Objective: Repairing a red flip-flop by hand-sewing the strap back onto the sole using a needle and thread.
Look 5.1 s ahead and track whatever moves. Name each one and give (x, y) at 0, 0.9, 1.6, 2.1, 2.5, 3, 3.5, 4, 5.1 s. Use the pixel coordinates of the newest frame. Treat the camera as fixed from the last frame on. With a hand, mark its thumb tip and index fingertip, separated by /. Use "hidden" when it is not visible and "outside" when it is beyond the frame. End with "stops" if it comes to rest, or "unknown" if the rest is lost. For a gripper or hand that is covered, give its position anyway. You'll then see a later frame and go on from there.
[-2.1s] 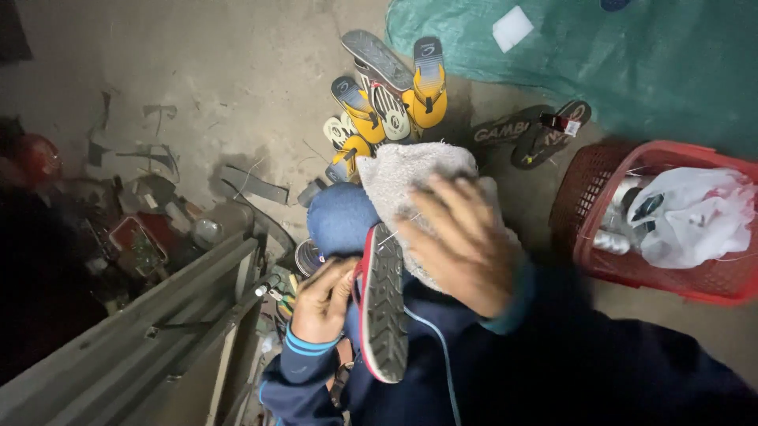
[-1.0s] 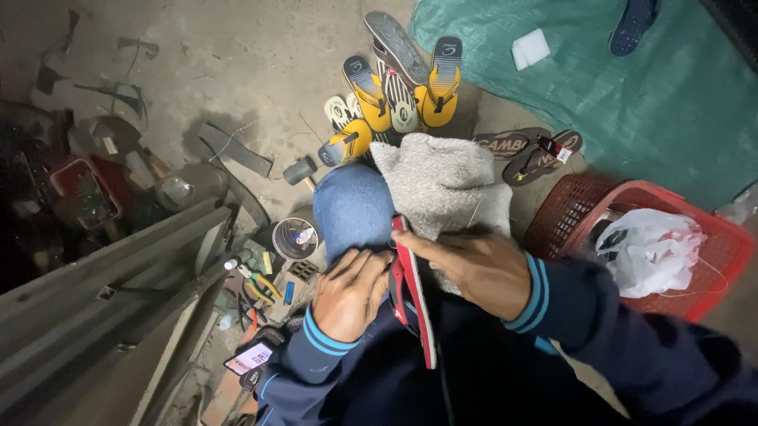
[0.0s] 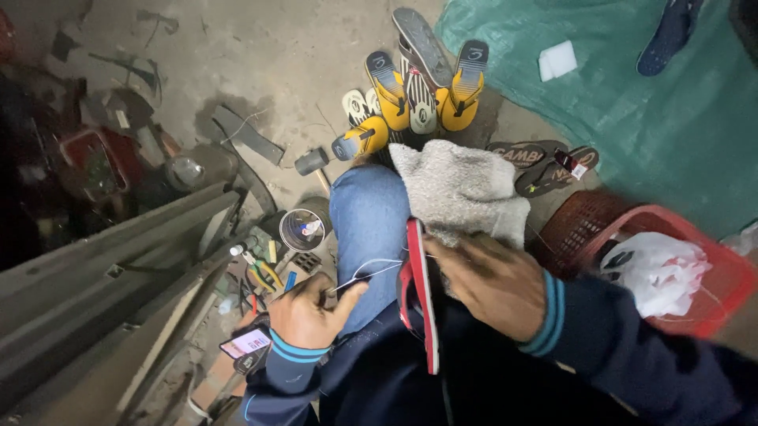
red flip-flop: (419, 293) (420, 294) (477, 273) (452, 268) (454, 269) (460, 266) (470, 264) (501, 267) (508, 261)
sewing awl needle: (342, 286) (376, 291) (419, 244) (396, 275) (399, 276) (412, 272) (420, 274) (452, 277) (360, 258)
white thread: (378, 264) (435, 272) (431, 239) (516, 242) (545, 275) (531, 289) hidden hidden hidden
left hand: (364, 285)/(324, 307) (385, 289)/(390, 287) (421, 244)/(421, 245) (415, 270)/(419, 272) (416, 271)/(419, 274) (422, 265)/(421, 269) (429, 270)/(431, 273) (453, 283)/(455, 284) (378, 247)/(373, 237)
right hand: (454, 274)/(427, 249) (419, 386)/(446, 284) (518, 273)/(498, 258) (541, 244)/(537, 263) (671, 274)/(629, 311) (501, 325)/(520, 300) (500, 287)/(493, 262) (548, 288)/(540, 274) (563, 277)/(567, 262)

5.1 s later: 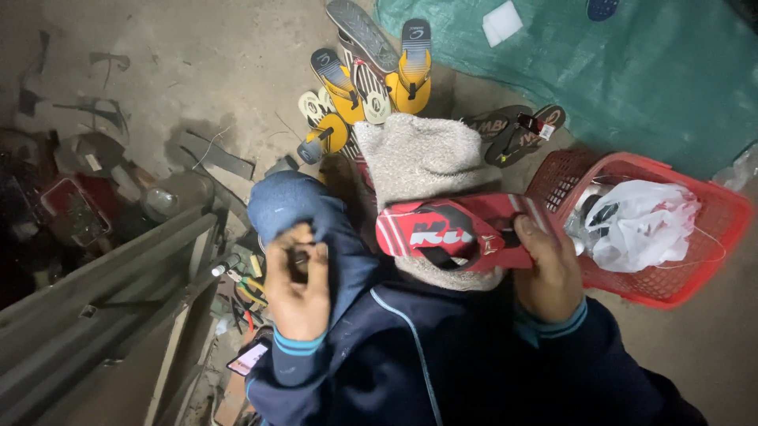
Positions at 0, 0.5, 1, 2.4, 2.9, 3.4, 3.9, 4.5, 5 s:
red flip-flop: (462, 233) (464, 227) (463, 229) (393, 261) (394, 254) (373, 268) (333, 294) (356, 296) (367, 291)
sewing awl needle: (300, 257) (402, 239) (404, 239) hidden hidden (380, 220) (351, 240) (359, 251) (366, 253)
white thread: hidden (399, 224) (404, 220) (502, 231) (496, 230) (477, 240) (406, 240) (373, 266) (378, 254)
left hand: (316, 243)/(310, 233) (379, 279)/(392, 250) (393, 261)/(405, 232) (352, 254)/(370, 230) (360, 249)/(377, 226) (341, 242)/(353, 232) (312, 262)/(322, 248) (325, 268)/(338, 265) (336, 269)/(346, 265)
right hand: (519, 239)/(517, 223) (517, 224)/(511, 216) (515, 232)/(514, 220) (421, 276)/(409, 238) (412, 257)/(412, 224) (397, 278)/(380, 246) (456, 273)/(467, 261) (402, 284)/(394, 285) (382, 263)/(377, 248)

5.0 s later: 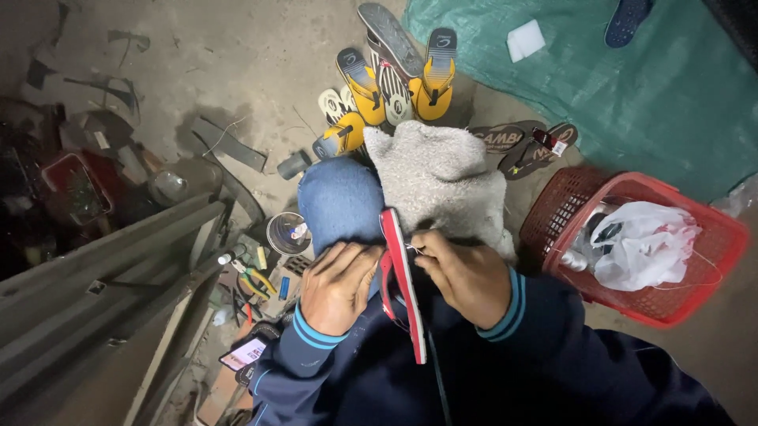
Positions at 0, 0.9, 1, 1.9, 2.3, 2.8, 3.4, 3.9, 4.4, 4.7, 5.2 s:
sewing awl needle: (406, 246) (374, 260) (376, 259) (353, 275) (371, 257) (376, 259) (347, 262) (343, 282) (382, 252) (377, 256) (369, 258)
left hand: (376, 259)/(384, 256) (390, 256)/(356, 276) (391, 258)/(364, 269) (345, 288)/(344, 270) (358, 276)/(367, 252) (390, 259)/(360, 278) (333, 274)/(336, 265) (330, 297)/(340, 287) (389, 264)/(372, 264) (389, 262)/(364, 275) (385, 260)/(350, 276)
right hand: (417, 258)/(412, 243) (432, 240)/(383, 237) (424, 246)/(380, 237) (416, 250)/(397, 252) (418, 252)/(392, 247) (429, 254)/(371, 247) (413, 253)/(393, 245) (408, 253)/(388, 248) (410, 252)/(393, 245) (429, 252)/(371, 245) (424, 245)/(369, 242)

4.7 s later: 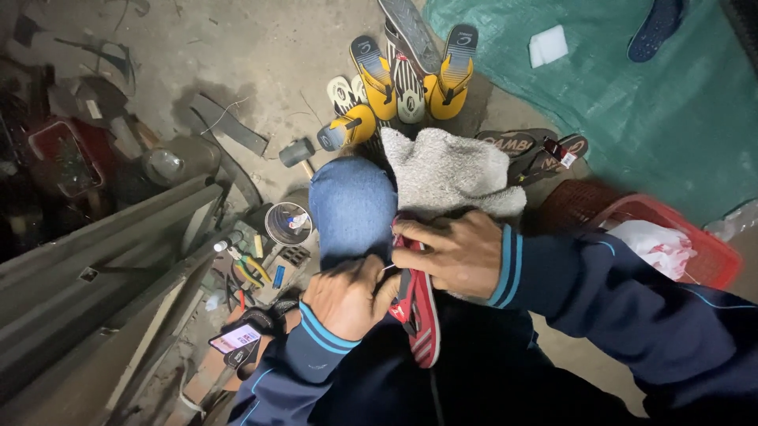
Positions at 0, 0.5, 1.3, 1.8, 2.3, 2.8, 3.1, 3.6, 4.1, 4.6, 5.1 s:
red flip-flop: (416, 295) (417, 294) (403, 294) (412, 294) (404, 293) (411, 285) (452, 266) (461, 263) (464, 259) (466, 261) (440, 254)
sewing awl needle: (387, 267) (379, 270) (358, 296) (363, 296) (355, 291) (362, 294) (355, 298) (405, 257) (425, 251) (414, 255) (395, 252)
white thread: hidden hidden (430, 272) (439, 274) (371, 276) (381, 273) (418, 245) (422, 250) (437, 241) (429, 237) (396, 227)
left hand: (399, 275)/(373, 285) (396, 273)/(358, 286) (394, 326)/(369, 288) (390, 312)/(374, 282) (360, 298)/(351, 302) (364, 299)/(356, 297) (369, 299)/(346, 303) (402, 249)/(411, 249) (433, 254)/(428, 263) (422, 235)/(420, 236) (404, 247)/(401, 250)
right hand: (438, 265)/(382, 256) (435, 258)/(380, 254) (464, 294)/(445, 270) (543, 333)/(528, 345) (407, 379)/(434, 285) (415, 348)/(427, 286) (505, 274)/(488, 280) (505, 262)/(485, 267) (517, 260)/(497, 267) (523, 259)/(517, 279) (469, 270)/(471, 269)

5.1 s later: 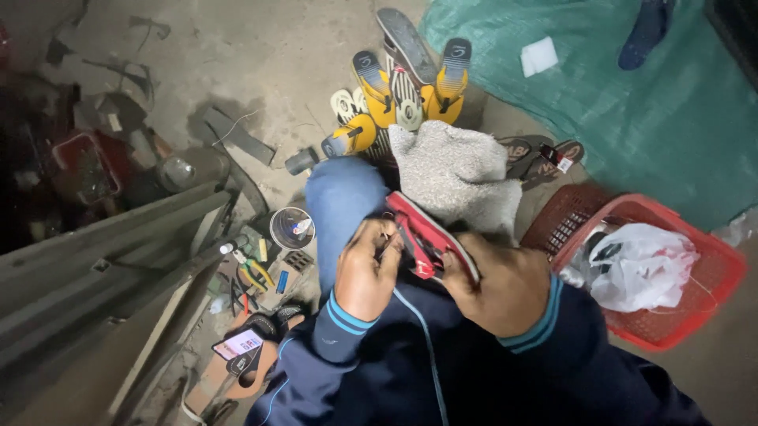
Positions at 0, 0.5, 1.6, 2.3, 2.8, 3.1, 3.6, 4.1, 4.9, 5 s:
red flip-flop: (429, 240) (420, 258) (410, 266) (437, 258) (469, 242) (469, 243) (467, 245) (460, 252) (410, 276) (410, 275)
sewing awl needle: (386, 240) (374, 253) (371, 251) (391, 242) (356, 244) (428, 257) (439, 244) (424, 245) (412, 236) (414, 236)
white thread: (387, 217) (506, 217) (501, 234) (509, 245) hidden hidden hidden (537, 222) (510, 267) (506, 270)
left hand: (395, 235)/(392, 238) (385, 245)/(387, 243) (380, 254)/(388, 248) (404, 241)/(404, 243) (363, 268)/(355, 233) (405, 291)/(417, 264) (425, 268)/(441, 243) (396, 269)/(420, 245) (378, 258)/(392, 245) (381, 258)/(392, 242)
right hand: (454, 252)/(458, 253) (595, 212)/(601, 210) (406, 351)/(446, 254) (447, 285)/(458, 273) (506, 256)/(530, 229) (506, 261)/(526, 232) (509, 263)/(525, 237) (493, 275)/(487, 246) (433, 291)/(431, 257) (428, 298)/(427, 257)

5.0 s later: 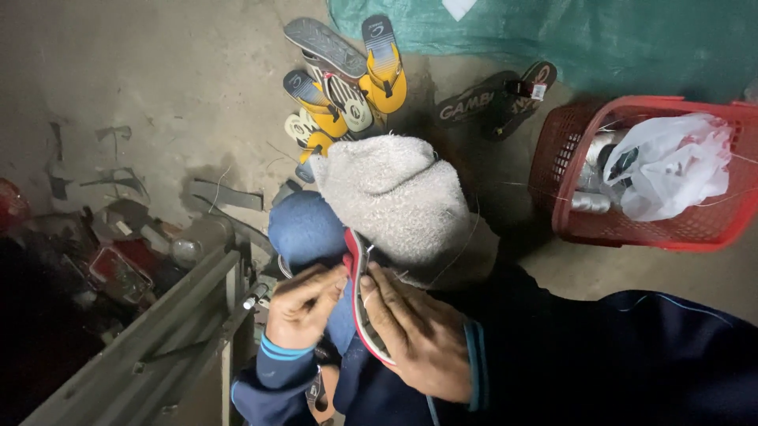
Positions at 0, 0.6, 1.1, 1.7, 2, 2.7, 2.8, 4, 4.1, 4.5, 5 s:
red flip-flop: (366, 297) (360, 302) (375, 294) (366, 289) (359, 294) (372, 290) (371, 289) (423, 233) (427, 228) (430, 220) (430, 220)
sewing awl needle: (368, 250) (356, 252) (362, 252) (358, 245) (358, 252) (324, 316) (321, 319) (340, 263) (343, 259) (358, 262) hidden
white thread: (451, 263) (373, 243) (370, 270) (364, 252) (347, 268) (324, 290) (317, 295) (355, 246) (356, 243) (363, 253) hidden
left hand: (344, 284)/(347, 265) (324, 281)/(330, 273) (339, 278)/(343, 280) (334, 268)/(335, 286) (334, 286)/(319, 304) (338, 302)/(322, 335) (334, 303)/(325, 332) (343, 247)/(336, 233) (346, 244)/(342, 235) (350, 247)/(354, 248) (349, 216)/(351, 222)
right hand: (380, 319)/(364, 281) (430, 205)/(433, 185) (399, 289)/(394, 301) (380, 246)/(356, 215) (371, 263)/(350, 244) (435, 306)/(427, 316) (426, 376)/(414, 345) (459, 210)/(445, 206) (475, 213)/(463, 194) (476, 203)/(465, 181) (480, 201)/(461, 184)

